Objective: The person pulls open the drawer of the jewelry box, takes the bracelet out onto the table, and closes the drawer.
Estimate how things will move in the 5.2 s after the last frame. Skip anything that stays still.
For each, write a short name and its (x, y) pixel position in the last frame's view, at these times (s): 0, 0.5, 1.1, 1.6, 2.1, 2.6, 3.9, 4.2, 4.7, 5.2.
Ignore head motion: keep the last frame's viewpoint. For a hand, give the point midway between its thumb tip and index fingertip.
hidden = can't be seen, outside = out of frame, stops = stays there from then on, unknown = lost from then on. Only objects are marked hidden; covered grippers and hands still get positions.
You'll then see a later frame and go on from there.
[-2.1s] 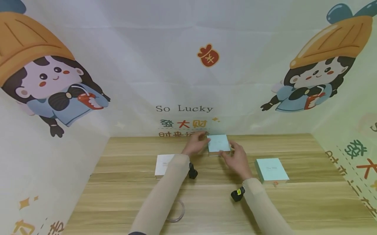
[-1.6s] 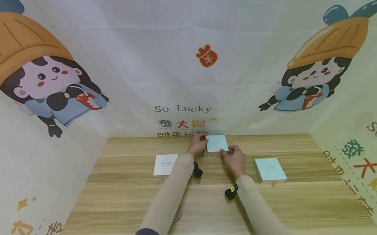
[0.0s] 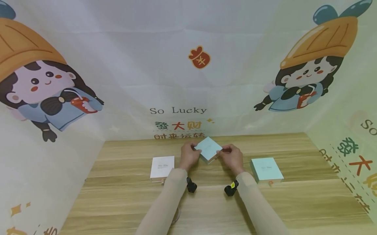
light blue jewelry box: (208, 149) (205, 152) (203, 156) (203, 156) (204, 156) (205, 156) stops
left hand: (194, 146) (193, 152) (191, 155) (191, 155) (197, 152) (202, 152) stops
right hand: (213, 147) (211, 147) (206, 146) (205, 146) (208, 146) (207, 151) (211, 153) (212, 153) (216, 153) (219, 153)

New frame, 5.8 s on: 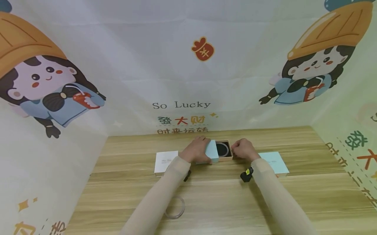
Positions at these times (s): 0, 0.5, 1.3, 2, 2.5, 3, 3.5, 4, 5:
right hand: (226, 148) (230, 148) (233, 146) (228, 142) (220, 142) (214, 145) stops

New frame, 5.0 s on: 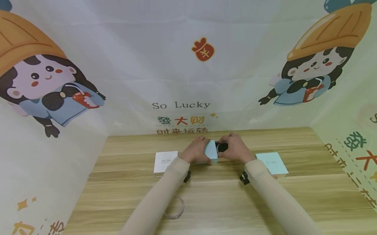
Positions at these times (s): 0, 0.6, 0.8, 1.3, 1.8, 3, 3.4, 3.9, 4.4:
translucent bangle bracelet: (223, 148) (221, 164) (220, 170) (212, 193) (209, 200) stops
right hand: (212, 146) (211, 158) (208, 165) (201, 187) (198, 196) (204, 183) (208, 168) (214, 145) (223, 135)

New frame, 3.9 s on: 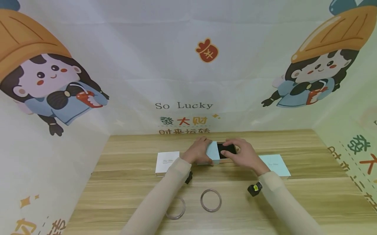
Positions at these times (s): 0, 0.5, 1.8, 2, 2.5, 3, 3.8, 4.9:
left hand: (207, 149) (207, 149) (207, 149) (207, 149) (207, 148) (207, 149) (207, 149) (199, 144)
right hand: (216, 146) (225, 137) (230, 148) (228, 148) (226, 148) (223, 149) (215, 149) (212, 141)

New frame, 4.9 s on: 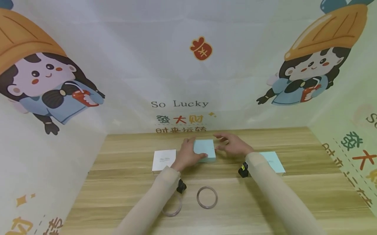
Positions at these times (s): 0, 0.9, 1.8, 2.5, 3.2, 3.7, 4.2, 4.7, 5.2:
left hand: (196, 143) (193, 150) (191, 145) (191, 140) (191, 139) (191, 138) (199, 134) (230, 143) (243, 151)
right hand: (209, 139) (206, 142) (212, 146) (212, 150) (210, 152) (212, 150) (229, 145) (254, 150) (265, 160)

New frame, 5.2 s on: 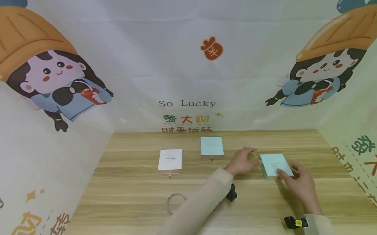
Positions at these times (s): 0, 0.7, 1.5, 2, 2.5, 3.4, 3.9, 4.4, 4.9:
mint green jewelry box: (276, 166) (276, 167) (270, 165) (262, 163) stops
left hand: (250, 152) (254, 156) (249, 158) (243, 163) (243, 166) (245, 156) (253, 155) (252, 159) (252, 158)
right hand: (273, 162) (273, 166) (270, 163) (261, 156) (256, 151) (260, 147) (263, 152) (260, 156) (261, 159)

